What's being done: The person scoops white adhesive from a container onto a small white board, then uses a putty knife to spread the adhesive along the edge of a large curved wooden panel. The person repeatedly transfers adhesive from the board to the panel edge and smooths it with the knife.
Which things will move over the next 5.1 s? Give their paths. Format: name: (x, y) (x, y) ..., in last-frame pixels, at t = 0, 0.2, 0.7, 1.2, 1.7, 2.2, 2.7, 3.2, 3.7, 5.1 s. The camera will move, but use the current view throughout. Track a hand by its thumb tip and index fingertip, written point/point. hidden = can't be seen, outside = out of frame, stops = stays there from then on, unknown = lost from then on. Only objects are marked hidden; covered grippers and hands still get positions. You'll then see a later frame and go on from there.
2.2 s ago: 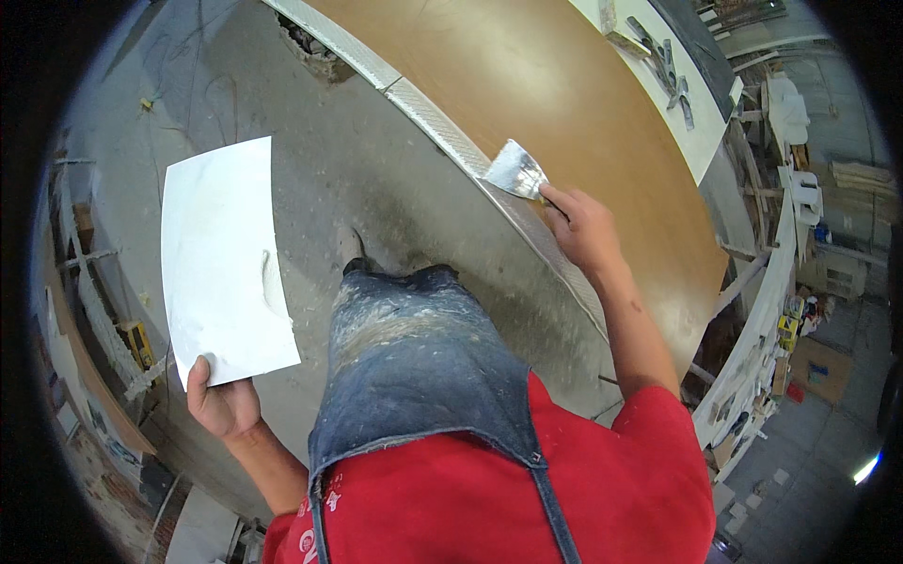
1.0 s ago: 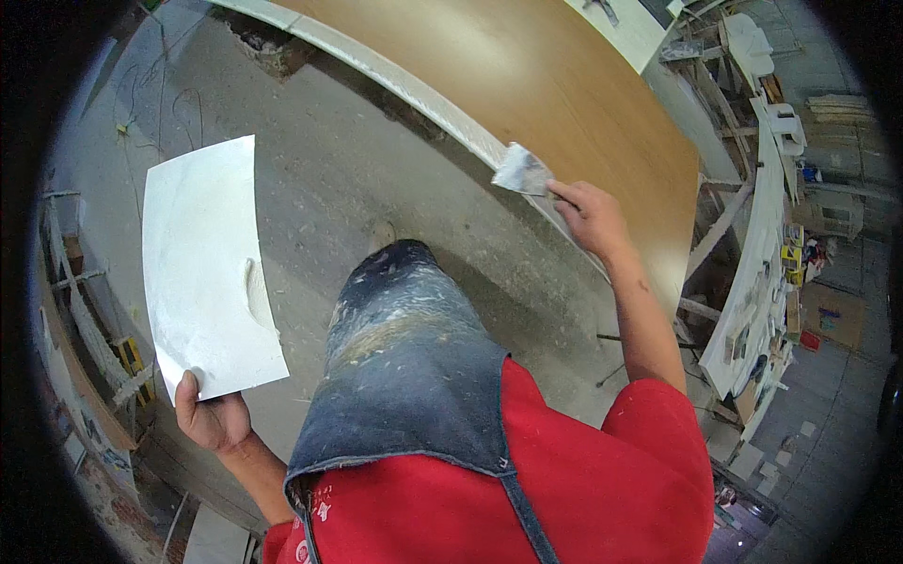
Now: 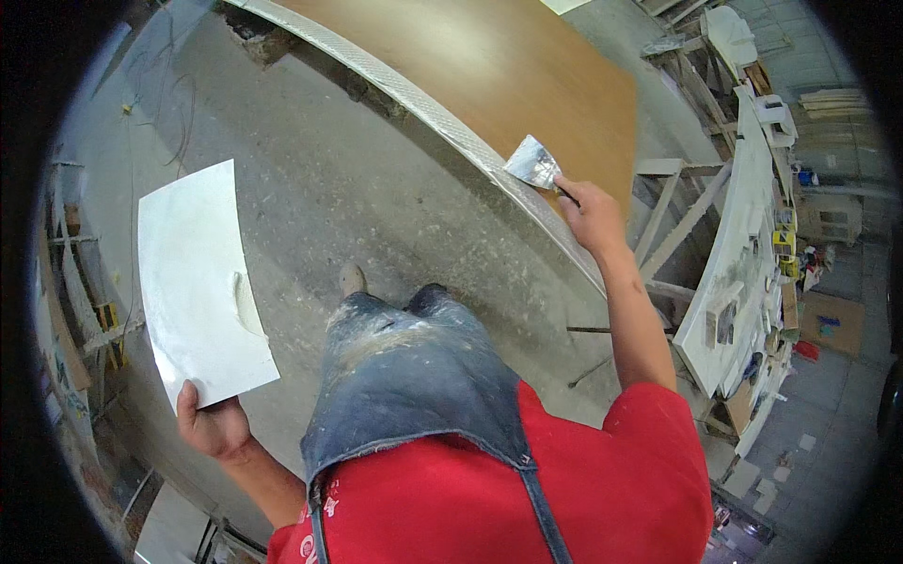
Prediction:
small white board: (202, 286) (241, 310) (287, 332) (306, 300) (335, 288) (375, 298) (319, 246) (183, 125) (266, 29) outside
putty knife: (543, 172) (506, 173) (580, 234) (574, 254) (626, 302) (652, 309) (470, 316) (276, 228) (312, 148) outside
left hand: (184, 385)/(182, 350) (225, 415)/(215, 374) (265, 436)/(250, 393) (254, 407)/(249, 361) (265, 393)/(260, 346) (293, 397)/(296, 340) (254, 355)/(254, 291) (134, 244)/(152, 201) (186, 136)/(213, 105) outside
right hand: (558, 199)/(553, 181) (531, 194)/(521, 176) (593, 254)/(587, 237) (584, 271)/(578, 254) (629, 318)/(628, 302) (637, 332)/(643, 309) (486, 342)/(473, 311) (319, 227)/(292, 228) (327, 200)/(333, 177) (326, 40)/(340, 31)

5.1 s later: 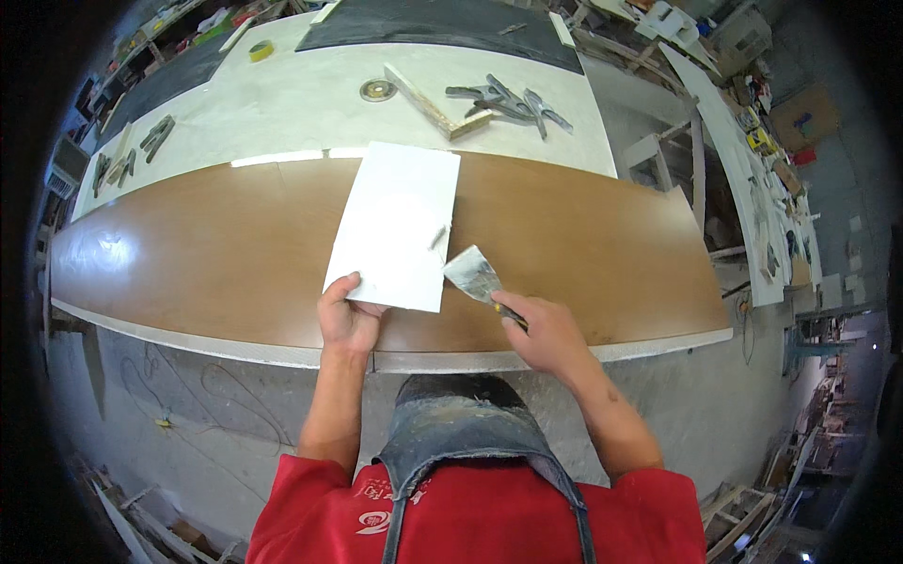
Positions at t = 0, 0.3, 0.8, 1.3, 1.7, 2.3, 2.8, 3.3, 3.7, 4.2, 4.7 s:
small white board: (397, 227) (315, 134) (320, 98) (325, 108) stops
putty knife: (487, 289) (540, 290) (509, 284) (359, 139) (352, 149) stops
long panel edge strip: (607, 352) (607, 352) (607, 352) (607, 352) (607, 352) (649, 355) (627, 369) (578, 373) (571, 369) (583, 367) (636, 365)
left hand: (353, 275)/(363, 244) (294, 173)/(305, 156) (303, 115)/(312, 112) (315, 240)/(318, 222) (444, 362)/(450, 326) (483, 372)/(492, 344) (502, 366)/(505, 355) (501, 393)/(492, 388) (409, 368)/(412, 363) (399, 364)/(399, 359) (361, 388)/(367, 381)
right hand: (511, 324)/(503, 302) (551, 329)/(555, 305) (524, 325)/(531, 314) (368, 168)/(381, 155) (425, 247)/(429, 226) (670, 370)/(665, 373) (673, 360)/(665, 365) (658, 352)/(648, 352) (651, 347)/(643, 346) (646, 349)/(635, 345) (634, 348)/(624, 348)

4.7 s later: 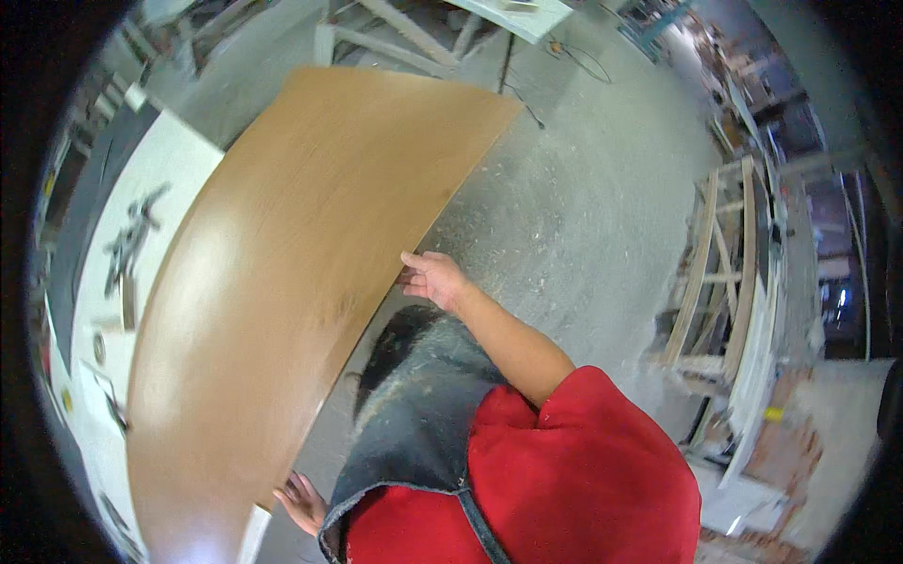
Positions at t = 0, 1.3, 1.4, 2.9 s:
long panel edge strip: (384, 299) (423, 204) (423, 205) (367, 331)
left hand: (271, 491)/(277, 475) (274, 421)/(288, 419) (274, 423)/(289, 420) (281, 439)/(283, 428)
right hand: (408, 250)/(405, 254) (486, 126)/(475, 131) (487, 125)/(476, 131) (483, 164)/(472, 173)

